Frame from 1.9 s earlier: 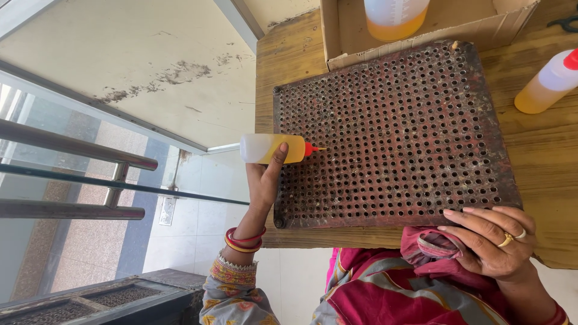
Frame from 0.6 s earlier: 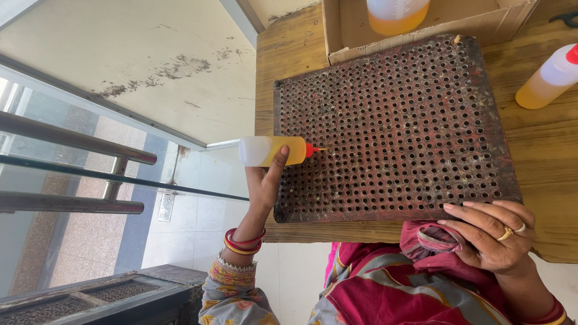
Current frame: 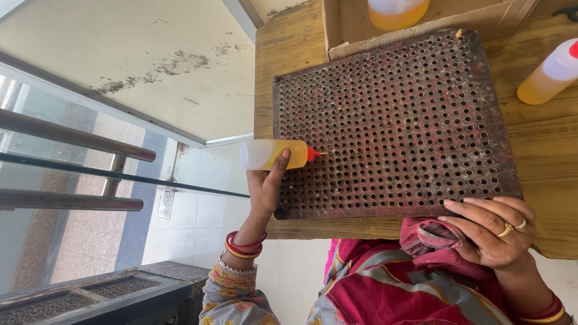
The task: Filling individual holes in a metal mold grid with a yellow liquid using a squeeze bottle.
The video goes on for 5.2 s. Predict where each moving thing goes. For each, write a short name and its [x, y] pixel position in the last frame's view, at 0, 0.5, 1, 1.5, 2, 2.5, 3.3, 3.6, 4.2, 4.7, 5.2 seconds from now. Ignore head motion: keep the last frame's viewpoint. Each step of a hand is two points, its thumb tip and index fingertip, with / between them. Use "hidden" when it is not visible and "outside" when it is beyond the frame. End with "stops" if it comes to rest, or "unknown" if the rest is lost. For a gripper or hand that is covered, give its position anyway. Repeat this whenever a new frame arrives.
red-capped squeeze bottle of yellow liquid: [277, 154] [276, 160] [275, 165] [276, 168] [275, 175] [274, 178] [276, 186] [273, 190] [274, 191] [276, 193] [278, 197]
left hand: [285, 151]/[286, 146] [284, 158]/[284, 152] [283, 163]/[283, 156] [284, 166]/[285, 161] [284, 174]/[282, 165] [283, 178]/[284, 169] [285, 185]/[285, 177] [284, 190]/[284, 182] [283, 192]/[284, 183] [285, 195]/[286, 185] [287, 201]/[286, 192]

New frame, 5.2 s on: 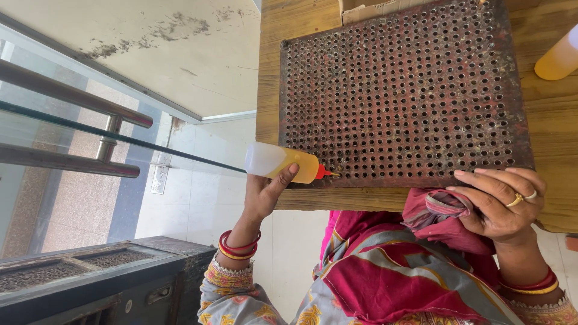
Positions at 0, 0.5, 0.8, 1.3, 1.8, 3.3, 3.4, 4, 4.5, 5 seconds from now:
red-capped squeeze bottle of yellow liquid: [284, 163] [284, 166] [274, 163] [274, 162] [274, 160] [277, 147] [277, 146] [278, 138] [278, 132] [276, 128]
left hand: [294, 166]/[293, 159] [295, 169]/[293, 157] [283, 164]/[283, 156] [284, 163]/[285, 156] [283, 160]/[284, 151] [285, 146]/[284, 139] [285, 146]/[283, 138] [287, 137]/[285, 130] [285, 129]/[285, 124] [286, 125]/[286, 118]

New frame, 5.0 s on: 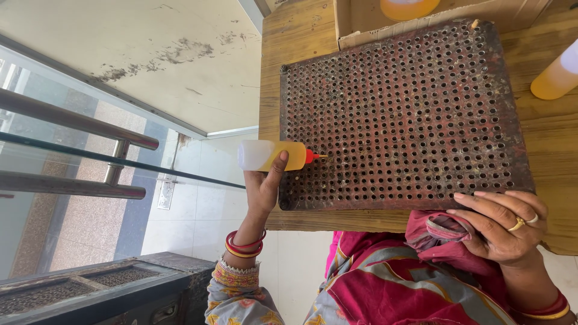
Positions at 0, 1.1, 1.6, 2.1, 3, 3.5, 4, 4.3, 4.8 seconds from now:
red-capped squeeze bottle of yellow liquid: [275, 155] [277, 143] [276, 136] [279, 135] [277, 124] [278, 121] stops
left hand: [284, 153]/[285, 145] [284, 140]/[284, 135] [283, 133]/[284, 130] [286, 132]/[284, 127] [284, 119]/[284, 116] [285, 116]/[287, 115] [285, 109]/[285, 107] [286, 110]/[287, 109] [284, 114]/[284, 112]

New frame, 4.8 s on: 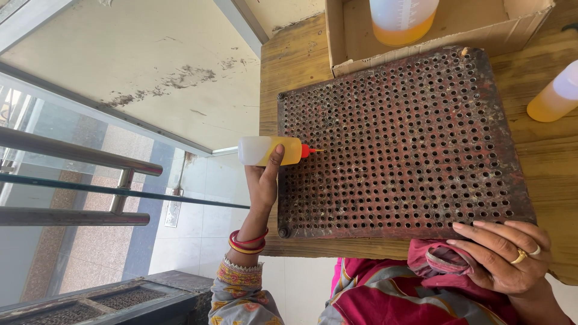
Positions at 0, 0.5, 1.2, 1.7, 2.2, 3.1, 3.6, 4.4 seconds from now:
red-capped squeeze bottle of yellow liquid: [273, 151] [269, 142] [273, 135] [274, 129] [274, 125] [274, 124] [274, 120] [273, 115]
left hand: [278, 147]/[279, 142] [275, 138]/[276, 133] [281, 132]/[279, 127] [280, 124]/[280, 122] [280, 120]/[278, 117] [281, 118]/[280, 116] [280, 114]/[281, 112] [279, 109]/[279, 106]
right hand: [458, 257]/[455, 242] [461, 262]/[457, 244] [462, 263]/[460, 246] [465, 265]/[461, 244] [466, 263]/[462, 245] [466, 264]/[460, 244] [467, 271]/[462, 246] [468, 276]/[461, 248]

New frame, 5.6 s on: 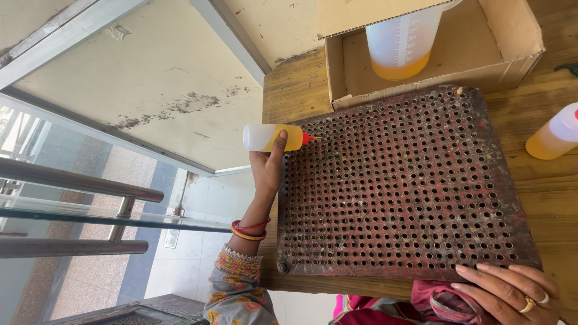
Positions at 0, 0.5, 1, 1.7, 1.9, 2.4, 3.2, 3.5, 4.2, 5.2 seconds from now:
left hand: [282, 133]/[283, 132] [279, 131]/[280, 128] [280, 126]/[280, 123] [281, 122]/[281, 119] [281, 121]/[283, 119] [274, 122]/[276, 121] [276, 123]/[277, 120] [274, 128]/[277, 127] [272, 136]/[276, 134] [274, 140]/[276, 136]
right hand: [470, 315]/[460, 287] [468, 313]/[458, 288] [469, 311]/[460, 289] [469, 309]/[461, 290] [467, 308]/[461, 291] [469, 310]/[460, 288] [466, 313]/[458, 283] [464, 310]/[460, 281] [466, 299]/[460, 278] [460, 291]/[455, 273]

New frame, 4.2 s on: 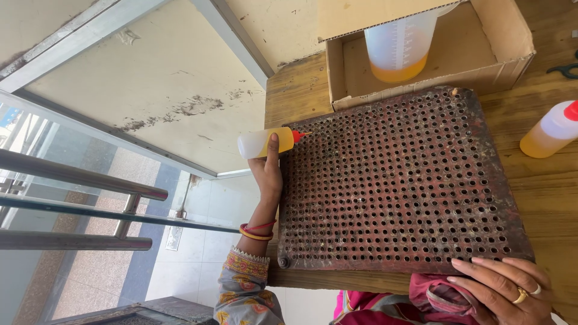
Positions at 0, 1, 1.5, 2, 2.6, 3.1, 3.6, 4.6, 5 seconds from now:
red-capped squeeze bottle of yellow liquid: [268, 143] [270, 146] [269, 146] [269, 148] [269, 150] [269, 154] [270, 158] [271, 166] [270, 172]
left hand: [272, 136]/[276, 134] [273, 139]/[276, 136] [273, 139]/[277, 136] [273, 142]/[276, 138] [273, 145]/[276, 142] [272, 149]/[277, 145] [272, 153]/[277, 150] [274, 160]/[278, 156] [273, 168]/[275, 163]
right hand: [463, 299]/[457, 278] [457, 290]/[452, 273] [454, 290]/[449, 271] [458, 286]/[451, 267] [456, 285]/[451, 268] [457, 287]/[450, 267] [458, 287]/[451, 269] [456, 290]/[451, 271] [455, 292]/[450, 272]

